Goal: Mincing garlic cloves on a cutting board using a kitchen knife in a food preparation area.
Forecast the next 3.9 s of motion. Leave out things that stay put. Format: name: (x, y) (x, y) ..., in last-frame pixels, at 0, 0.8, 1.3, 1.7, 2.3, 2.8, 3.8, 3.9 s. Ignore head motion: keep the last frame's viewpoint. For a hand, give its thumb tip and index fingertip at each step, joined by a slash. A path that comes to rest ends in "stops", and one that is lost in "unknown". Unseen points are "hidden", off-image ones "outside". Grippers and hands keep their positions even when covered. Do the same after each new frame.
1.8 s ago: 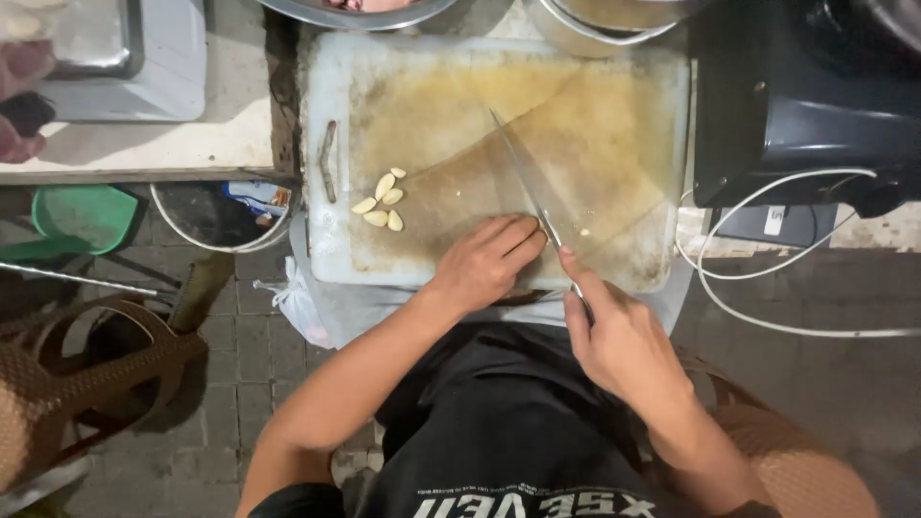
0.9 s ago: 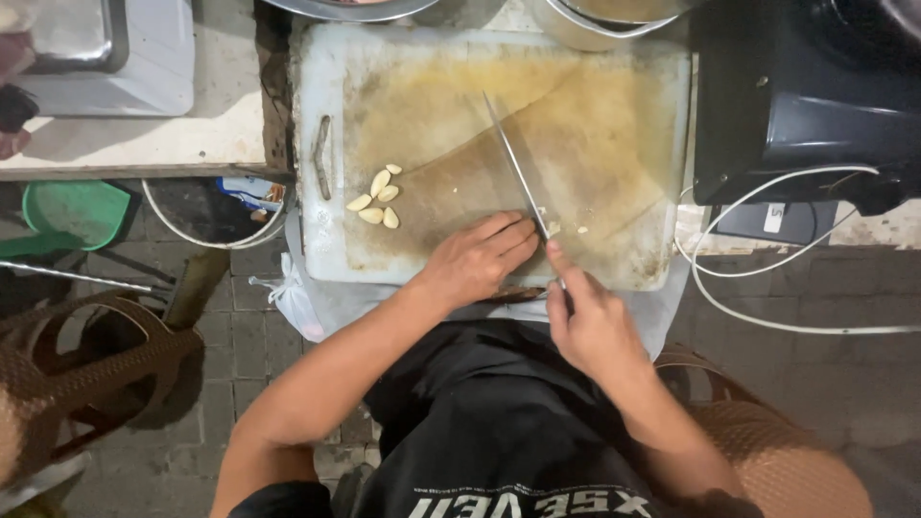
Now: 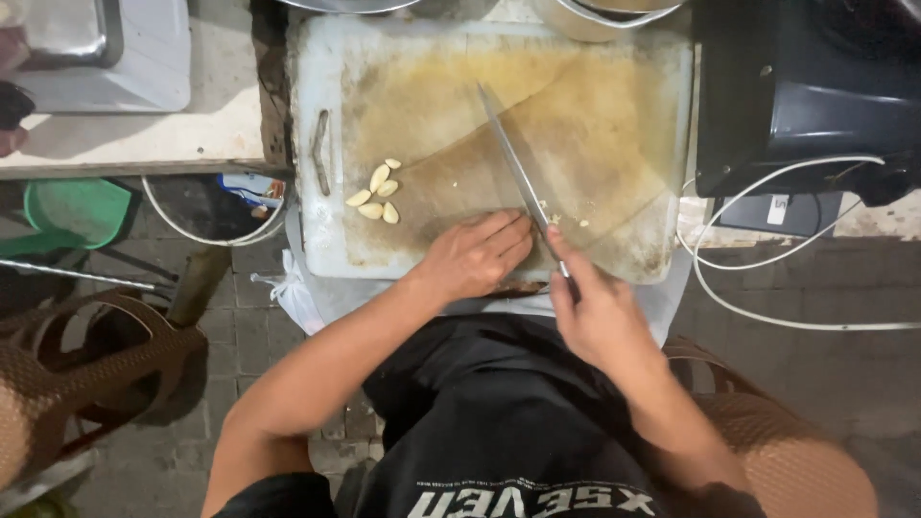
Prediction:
kitchen knife: (532, 203) (520, 197) (518, 194) (513, 199) (507, 199) (516, 216) (704, 341) (690, 325)
left hand: (530, 249)/(534, 236) (526, 246)/(523, 239) (516, 246)/(511, 241) (510, 249)/(508, 245) (505, 250)/(500, 248) (508, 248)/(503, 240) (568, 288)/(579, 200) (558, 262)/(548, 180)
right hand: (557, 278)/(547, 236) (540, 280)/(531, 238) (536, 278)/(529, 236) (531, 281)/(523, 234) (526, 280)/(517, 230) (551, 288)/(576, 261) (742, 424)/(757, 397) (698, 401)/(713, 359)

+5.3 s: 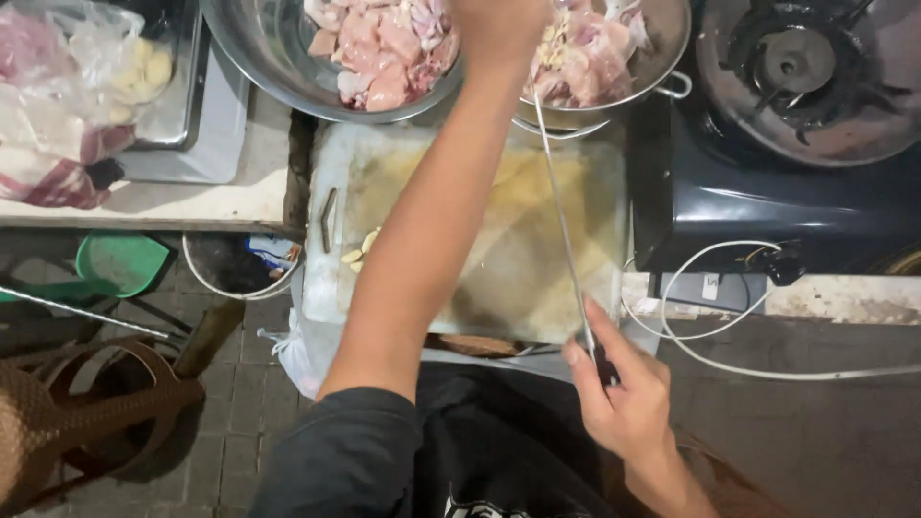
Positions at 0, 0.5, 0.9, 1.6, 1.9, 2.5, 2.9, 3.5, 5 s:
kitchen knife: (573, 266) (571, 294) (570, 311) (572, 346) (577, 324) (562, 311) (553, 303) (517, 307) (521, 323)
peeled garlic clove: (376, 248) (376, 248) (376, 248) (376, 248) (376, 248) (421, 250) (494, 277) hidden (499, 277)
right hand: (575, 350)/(594, 307) (609, 376)/(626, 333) (707, 359)/(663, 336) (590, 405)/(593, 371) (588, 394)/(595, 362) (566, 384)/(576, 348) (558, 375)/(566, 342) (539, 362)/(532, 330) (541, 377)/(533, 343)

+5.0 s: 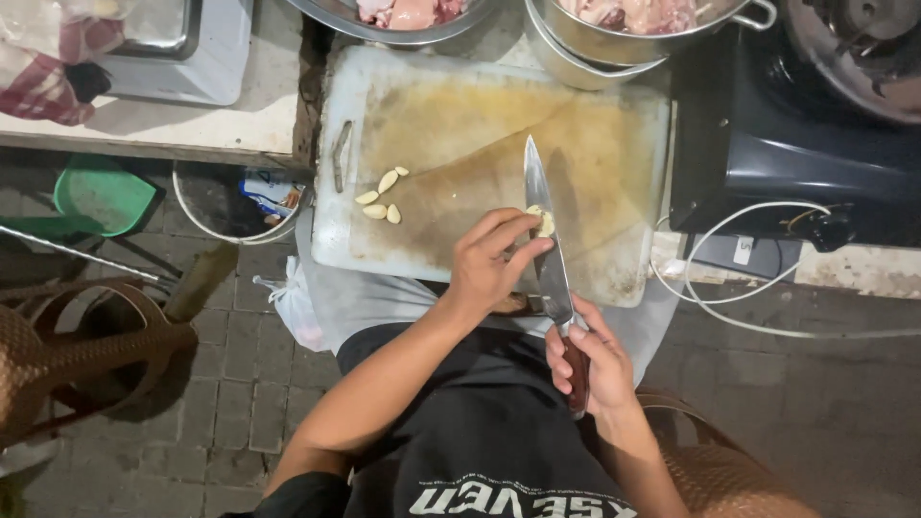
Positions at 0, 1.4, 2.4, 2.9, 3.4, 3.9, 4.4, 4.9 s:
kitchen knife: (554, 273) (595, 279) (577, 282) (574, 299) (564, 258) (554, 244) (547, 222) (546, 226)
left hand: (551, 240)/(541, 217) (522, 250)/(523, 223) (552, 247)/(549, 236) (559, 257)/(550, 245) (554, 249)/(551, 246) (549, 246)/(551, 241) (541, 250)/(548, 243) (535, 256)/(543, 247)
right hand: (573, 329)/(567, 294) (609, 352)/(608, 319) (601, 348)/(594, 309) (595, 365)/(591, 325) (586, 322)/(579, 281) (568, 316)/(566, 272) (561, 294)/(559, 248) (558, 297)/(558, 250)

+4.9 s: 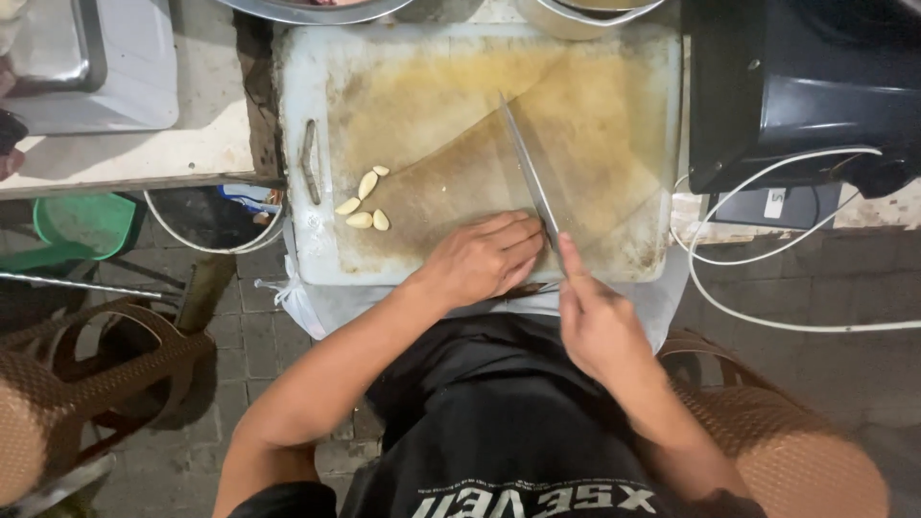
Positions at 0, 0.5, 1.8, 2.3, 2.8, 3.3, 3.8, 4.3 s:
kitchen knife: (547, 214) (550, 226) (528, 199) (520, 194) (519, 195) (514, 190) (537, 205) (530, 207)
peeled garlic clove: hidden hidden hidden (539, 221) (542, 225) (541, 227) (537, 230) (539, 242)
left hand: (538, 253)/(546, 240) (520, 245)/(539, 240) (527, 247)/(531, 235) (523, 241)/(527, 234) (516, 246)/(516, 241) (517, 245)/(513, 242) (530, 233)/(529, 226) (526, 235)/(529, 231)
right hand: (569, 291)/(563, 240) (572, 301)/(565, 247) (551, 279)/(545, 229) (541, 276)/(534, 224) (535, 276)/(532, 222) (530, 275)/(528, 221) (573, 268)/(556, 218) (555, 284)/(547, 225)

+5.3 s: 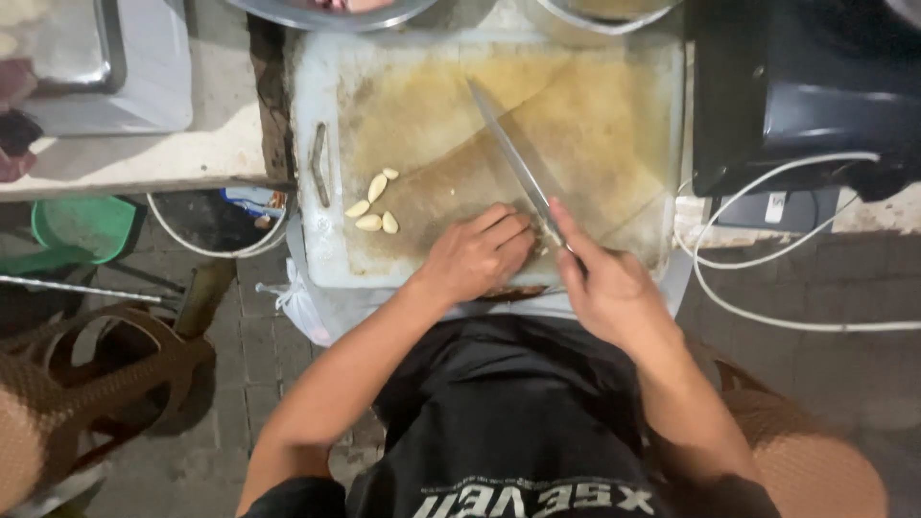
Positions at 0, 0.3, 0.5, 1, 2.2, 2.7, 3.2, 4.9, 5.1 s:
kitchen knife: (534, 194) (538, 193) (542, 204) (537, 200) (521, 221) (663, 329) (595, 288) (692, 256) (649, 254)
peeled garlic clove: (544, 242) (544, 231) (545, 237) (544, 238) (561, 227) (569, 237) (569, 237) hidden outside
left hand: (528, 240)/(529, 238) (531, 234)/(545, 226) (534, 240)/(536, 237) (524, 243)/(524, 240) (583, 276)/(606, 262) (567, 217)/(570, 210) (536, 218)/(525, 191) unknown
right hand: (567, 262)/(553, 210) (567, 262)/(552, 212) (568, 276)/(558, 221) (560, 274)/(548, 216) (583, 308)/(620, 283) (704, 415)/(722, 375) (616, 352)/(613, 331) (678, 355)/(696, 339) (647, 344)/(665, 325)

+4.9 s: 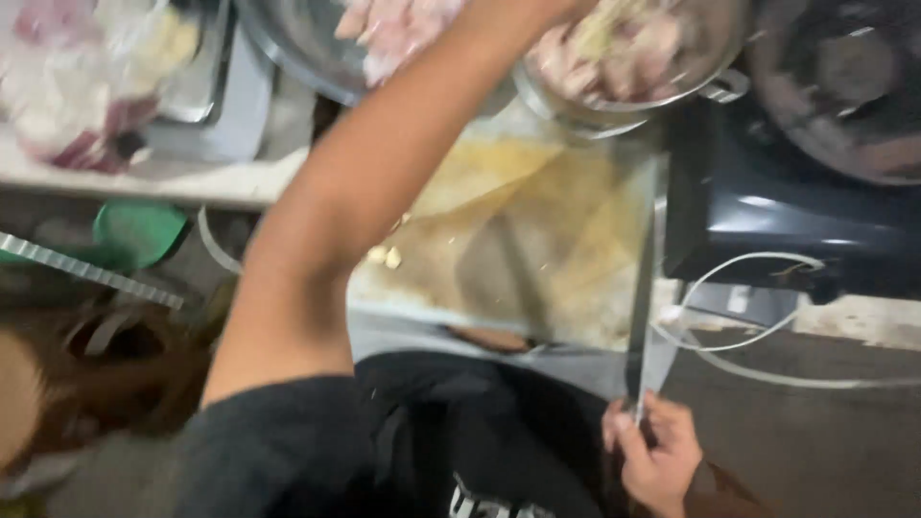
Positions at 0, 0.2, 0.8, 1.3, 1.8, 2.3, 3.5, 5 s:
kitchen knife: (640, 331) (601, 322) (568, 308) (533, 316) (531, 317) (531, 315) (581, 381) (505, 285)
long peeled garlic clove: (385, 228) (385, 228) (432, 246) hidden hidden hidden (502, 265) (512, 301)
right hand: (620, 422)/(638, 409) (593, 406)/(608, 389) (563, 381)/(578, 355) (551, 368)/(541, 337) (549, 373)/(543, 334) (542, 365)/(542, 330) (602, 455)/(599, 411) (527, 355)/(515, 318)

